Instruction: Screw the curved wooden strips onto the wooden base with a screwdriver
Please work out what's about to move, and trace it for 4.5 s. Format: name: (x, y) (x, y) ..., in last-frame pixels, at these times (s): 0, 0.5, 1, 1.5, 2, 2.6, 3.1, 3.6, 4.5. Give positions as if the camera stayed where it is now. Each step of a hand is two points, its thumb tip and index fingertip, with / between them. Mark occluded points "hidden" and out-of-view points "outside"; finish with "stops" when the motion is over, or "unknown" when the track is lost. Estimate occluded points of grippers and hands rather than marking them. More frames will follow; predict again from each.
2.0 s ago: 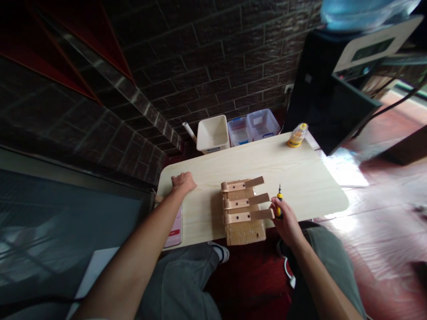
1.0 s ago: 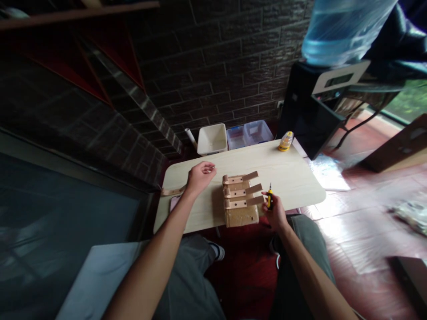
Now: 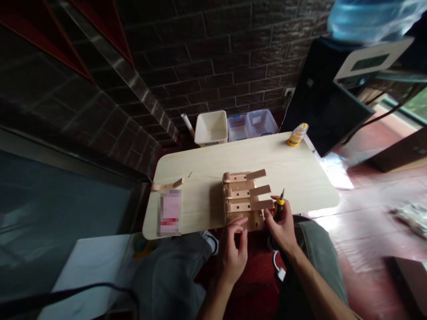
left hand: (243, 233)/(245, 231) (243, 228)/(245, 226) (244, 227)/(246, 224) (246, 225)/(247, 224) (247, 226)/(248, 227) (245, 225)/(247, 223) stops

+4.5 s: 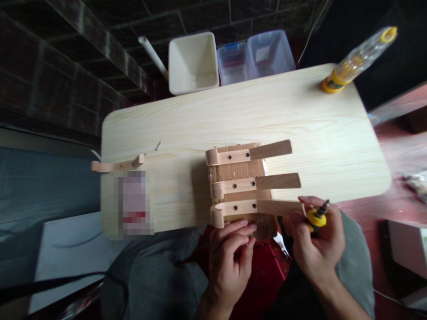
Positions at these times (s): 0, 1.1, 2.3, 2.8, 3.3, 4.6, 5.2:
yellow and black screwdriver: hidden (317, 223) (302, 213) (303, 214) (304, 215) (291, 227) (303, 236)

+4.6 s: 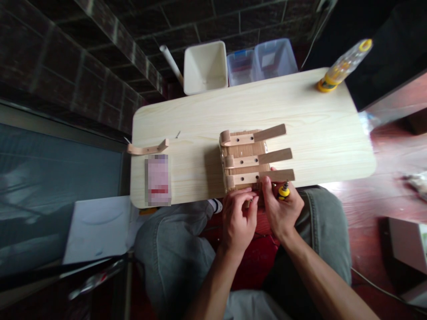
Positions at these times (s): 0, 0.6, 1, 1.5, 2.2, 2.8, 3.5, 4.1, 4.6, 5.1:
yellow and black screwdriver: (284, 191) (293, 196) (299, 198) (301, 198) (300, 194) (300, 191) (301, 189) (316, 192) (326, 177) (283, 174)
small metal screw: hidden hidden hidden (259, 201) (267, 183) (263, 178) hidden hidden hidden hidden
left hand: (254, 200)/(254, 200) (254, 199)/(254, 199) (253, 199)/(253, 200) (259, 203)/(259, 203) (264, 182)/(269, 180) (261, 179)/(264, 179) (262, 184)/(270, 176) (258, 200)/(256, 190) (264, 185)/(257, 179) (259, 183)/(251, 175)
right hand: (266, 180)/(268, 187) (272, 184)/(276, 197) (279, 184)/(277, 182) (281, 185)/(280, 181) (283, 184)/(280, 181) (284, 182)/(278, 185) (284, 182)/(282, 178) (295, 185)/(292, 173) (304, 188)/(306, 174) (276, 184)/(276, 167)

